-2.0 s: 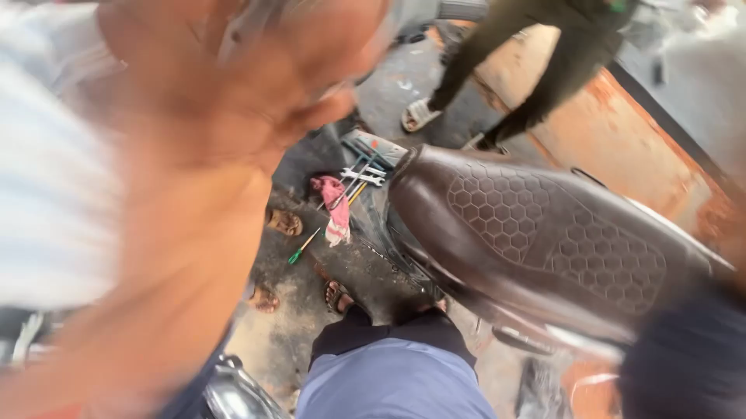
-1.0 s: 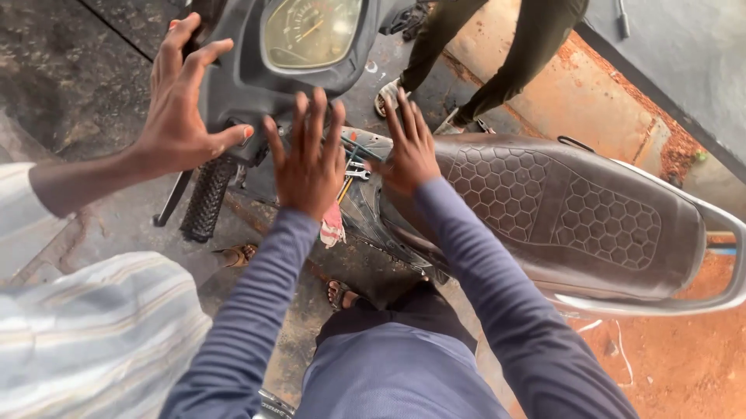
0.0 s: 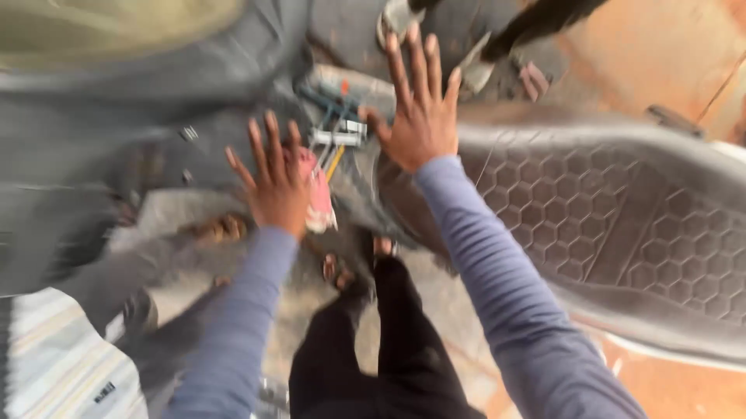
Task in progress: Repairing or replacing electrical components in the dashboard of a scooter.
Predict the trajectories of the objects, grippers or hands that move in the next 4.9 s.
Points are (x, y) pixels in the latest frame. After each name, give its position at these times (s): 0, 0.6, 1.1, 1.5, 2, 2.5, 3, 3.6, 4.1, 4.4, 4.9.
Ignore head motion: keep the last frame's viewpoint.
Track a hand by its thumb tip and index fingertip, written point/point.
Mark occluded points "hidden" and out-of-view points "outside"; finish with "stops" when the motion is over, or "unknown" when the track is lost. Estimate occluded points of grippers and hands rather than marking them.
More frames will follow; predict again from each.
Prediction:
small green-handled screwdriver: hidden hidden hidden hidden hidden outside (377, 140) (168, 243) (90, 242) (113, 232) (123, 216)
left hand: (311, 176)/(305, 139) outside (83, 325)/(85, 298) (105, 272)/(87, 271) (65, 266)/(58, 268) (95, 272)/(93, 269) (78, 295)/(72, 298) (89, 303)/(92, 291) (44, 282)/(47, 290) (59, 269)/(60, 278) (57, 259)/(55, 255)
right hand: (356, 123)/(385, 54) (440, 53)/(441, 39) outside outside/(536, 10) outside outside (429, 43)/(389, 88) (159, 253)/(158, 230) (112, 253)/(92, 235) (148, 212)/(115, 199) (180, 199)/(143, 187)

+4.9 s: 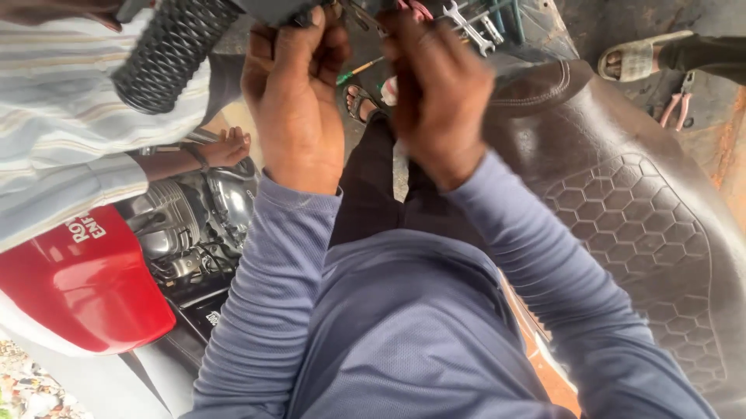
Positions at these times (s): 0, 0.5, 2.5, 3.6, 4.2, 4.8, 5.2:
small green-handled screwdriver: (373, 22) hidden hidden (401, 39) (365, 22) (353, 19) (393, 125)
old grey-beige switch: hidden hidden hidden (309, 19) (334, 31) (330, 45) (366, 136)
left hand: (312, 23)/(302, 9) (321, 34)/(305, 17) (307, 30)/(323, 42) (322, 46)/(317, 46) (297, 14)/outside (308, 27)/(319, 16) (326, 46)/(321, 30)
right hand: (424, 50)/(417, 18) outside/(412, 6) unknown

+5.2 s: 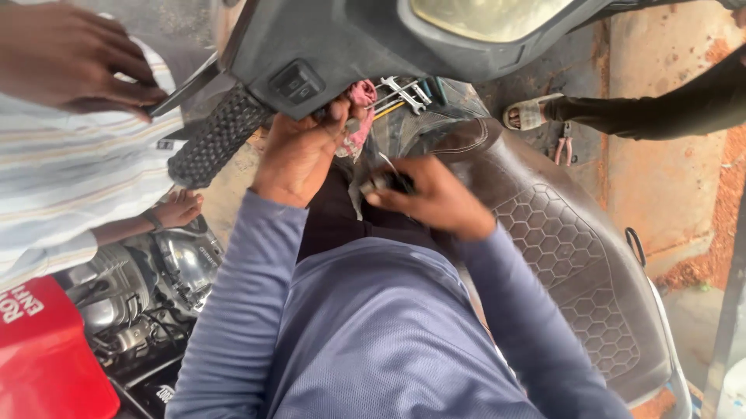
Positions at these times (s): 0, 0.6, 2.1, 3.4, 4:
small green-handled screwdriver: (396, 175) (556, 221) (528, 235) stops
old grey-beige switch: (375, 184) (536, 212) (529, 213) stops
new black switch: hidden hidden (710, 173) (383, 98) (382, 101)
left hand: (344, 116)/(339, 104) (311, 54)/(310, 61) (296, 37)/(292, 40) (366, 71)/(362, 51) (374, 77)/(371, 68)
right hand: (374, 199)/(368, 178) (531, 213)/(535, 213) (692, 165)/(732, 164) (385, 103)/(393, 101) (393, 103)/(397, 102)

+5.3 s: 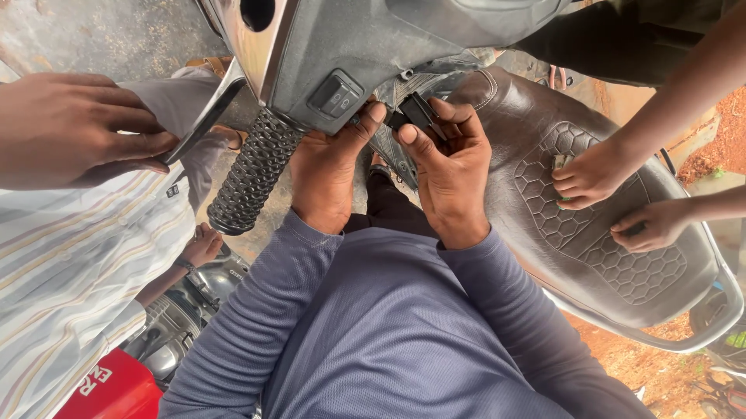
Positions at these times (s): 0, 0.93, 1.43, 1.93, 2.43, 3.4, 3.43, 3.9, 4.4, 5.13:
new black switch: (417, 119) (461, 159) (528, 217) (586, 233) (534, 163) (551, 176) (553, 178) (556, 204) (532, 191) (511, 155)
right hand: (411, 131)/(431, 108) (443, 168)/(460, 142) (518, 210)/(527, 179) (581, 229)/(592, 195) (541, 178)/(545, 160) (554, 184)/(558, 165) (556, 188)/(558, 165) (574, 217)/(563, 178) (556, 211)/(540, 175) (503, 179)/(530, 161)

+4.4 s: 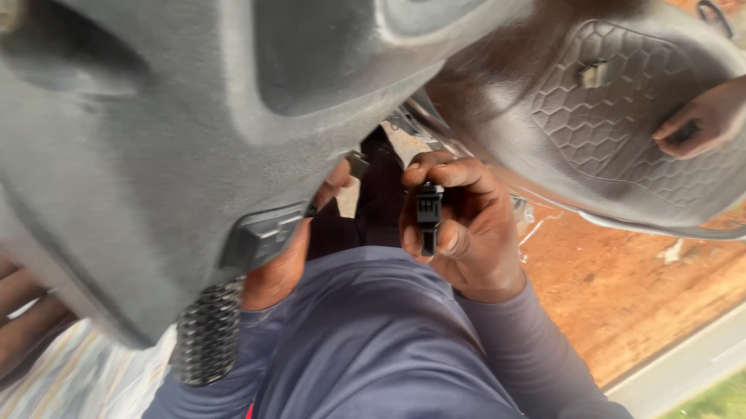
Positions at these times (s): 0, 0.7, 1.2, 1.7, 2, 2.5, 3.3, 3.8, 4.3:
new black switch: (428, 219) (376, 188) (356, 202) (314, 229) (293, 238) (290, 244) (244, 227) (263, 225) (212, 228)
right hand: (461, 244)/(444, 184) (369, 228)/(413, 181) (348, 226)/(380, 188) (289, 239)/(322, 225) (279, 244)/(308, 203) (279, 250)/(297, 219) (247, 252)/(260, 209) (268, 241)/(251, 183) (220, 244)/(213, 208)

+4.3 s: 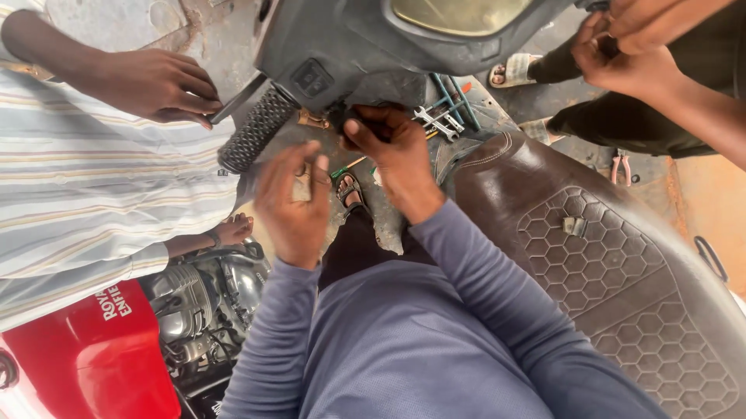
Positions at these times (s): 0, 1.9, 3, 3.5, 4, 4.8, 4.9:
small green-handled screwdriver: hidden hidden hidden outside outside (741, 120) (717, 120)
left hand: (324, 159)/(313, 141) (306, 75)/(227, 30) (362, 155)/(328, 147) (623, 45)/(608, 36) (613, 48)/(612, 52) (620, 66)/(604, 68) (635, 68)/(611, 71)
right hand: (349, 127)/(350, 115) (330, 62)/(334, 55) (727, 119)/outside outside unknown

